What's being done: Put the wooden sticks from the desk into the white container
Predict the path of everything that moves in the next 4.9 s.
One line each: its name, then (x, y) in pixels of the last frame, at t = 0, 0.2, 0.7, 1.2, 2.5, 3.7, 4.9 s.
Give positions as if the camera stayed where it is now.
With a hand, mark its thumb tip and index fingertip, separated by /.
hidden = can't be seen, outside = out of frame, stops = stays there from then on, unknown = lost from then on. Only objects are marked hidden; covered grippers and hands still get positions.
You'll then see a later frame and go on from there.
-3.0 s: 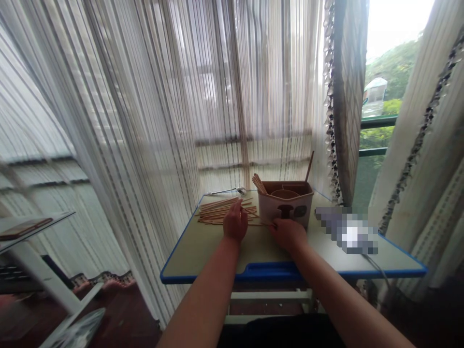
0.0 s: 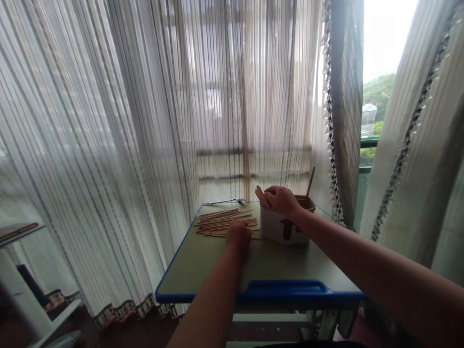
thin wooden stick: (240, 237) (240, 237) (238, 237) (242, 234) (273, 225) (271, 229) (275, 219)
left hand: (246, 229)/(248, 227) (248, 232)/(248, 230) (251, 237)/(250, 236) (252, 228)/(255, 229) (243, 224)/(246, 220) (246, 222)/(248, 219) (245, 228)/(247, 221)
right hand: (268, 192)/(265, 193) (275, 194)/(273, 189) (270, 240)/(268, 237) (273, 241)/(271, 237) (304, 230)/(300, 228) (295, 233)/(291, 231) (276, 237)/(273, 240)

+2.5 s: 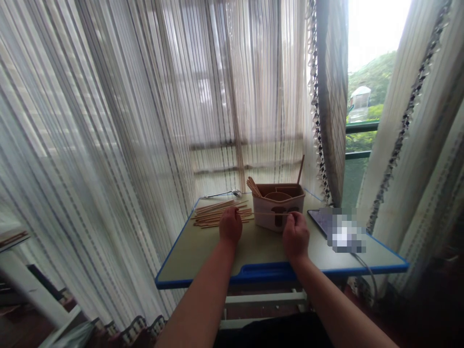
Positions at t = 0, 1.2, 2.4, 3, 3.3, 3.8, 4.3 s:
thin wooden stick: (264, 214) (261, 217) (265, 207) (277, 169) (269, 171) (260, 188) hidden
right hand: (291, 216)/(289, 214) (284, 219)/(281, 218) (266, 224)/(264, 228) (267, 179)/(267, 188) (262, 184)/(265, 193) (256, 186)/(261, 192) (255, 182)/(259, 191)

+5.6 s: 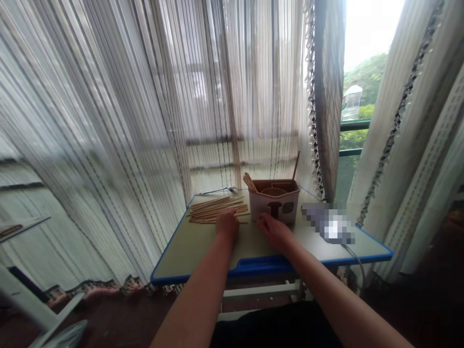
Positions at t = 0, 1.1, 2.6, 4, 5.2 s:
thin wooden stick: (225, 223) (223, 224) (257, 215) (254, 219) (257, 222)
left hand: (233, 218)/(235, 214) (238, 218)/(238, 218) (242, 218)/(245, 222) (241, 217)/(244, 223) (244, 220)/(244, 225)
right hand: (260, 223)/(259, 219) (263, 224)/(263, 226) (278, 214)/(275, 214) (264, 223)/(256, 216) (267, 220)/(265, 221)

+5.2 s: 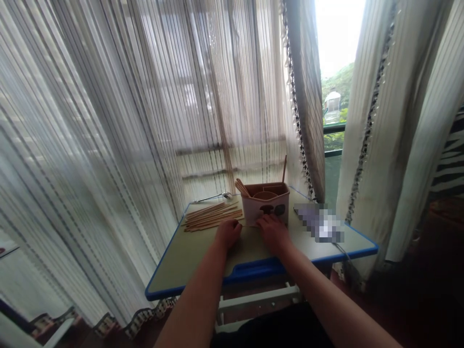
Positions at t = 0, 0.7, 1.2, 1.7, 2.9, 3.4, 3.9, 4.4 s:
thin wooden stick: (252, 226) (254, 226) (255, 227) (255, 211) (241, 182) (240, 183) hidden hidden
left hand: (239, 226)/(239, 231) (232, 219)/(233, 218) (235, 226)/(234, 224) (236, 227)/(234, 224) (237, 227)/(234, 219) (236, 227)/(233, 220) (236, 226)/(233, 222) (233, 224)/(229, 220)
right hand: (260, 224)/(259, 225) (261, 225)/(259, 224) (261, 224)/(259, 223) (261, 218)/(259, 218) (250, 192)/(250, 188) (230, 175)/(229, 177) (234, 179)/(231, 181) (237, 184)/(235, 185)

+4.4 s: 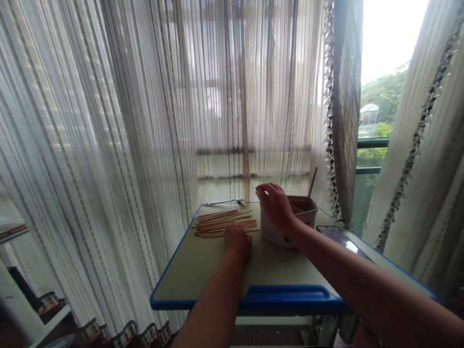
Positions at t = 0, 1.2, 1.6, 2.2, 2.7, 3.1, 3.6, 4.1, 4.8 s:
thin wooden stick: hidden (234, 241) (234, 241) (247, 240) (266, 229) (268, 228) stops
left hand: (248, 235)/(243, 230) (239, 231)/(236, 234) (239, 234)/(238, 237) (246, 231)/(243, 238) (243, 226)/(242, 232) (246, 228)/(246, 232) (246, 228)/(247, 231) (248, 229)/(251, 231) (251, 229)/(251, 233)
right hand: (261, 193)/(258, 193) (274, 230)/(271, 234) (270, 231)/(269, 241) (274, 232)/(271, 235) (297, 226)/(291, 227) (300, 226)/(295, 226) (304, 226)/(298, 226) stops

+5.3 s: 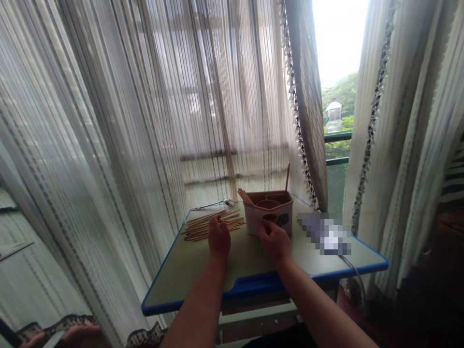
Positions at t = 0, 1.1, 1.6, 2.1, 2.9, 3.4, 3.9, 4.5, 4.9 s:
thin wooden stick: (241, 223) (240, 228) (263, 206) (275, 184) (251, 192) (248, 198) hidden hidden hidden
left hand: (221, 222)/(222, 217) (226, 221)/(219, 211) (228, 225)/(227, 221) (228, 226)/(230, 223) (229, 226)/(230, 225) (229, 226)/(231, 226) (230, 226)/(231, 226) (232, 234)/(231, 233) (233, 233)/(234, 233)
right hand: (262, 227)/(262, 228) (250, 238)/(251, 244) (260, 224)/(256, 226) (266, 195)/(264, 199) (248, 192)/(253, 202) (248, 190)/(248, 192) (234, 194)/(235, 193) (249, 237)/(247, 234) (252, 239)/(253, 234)

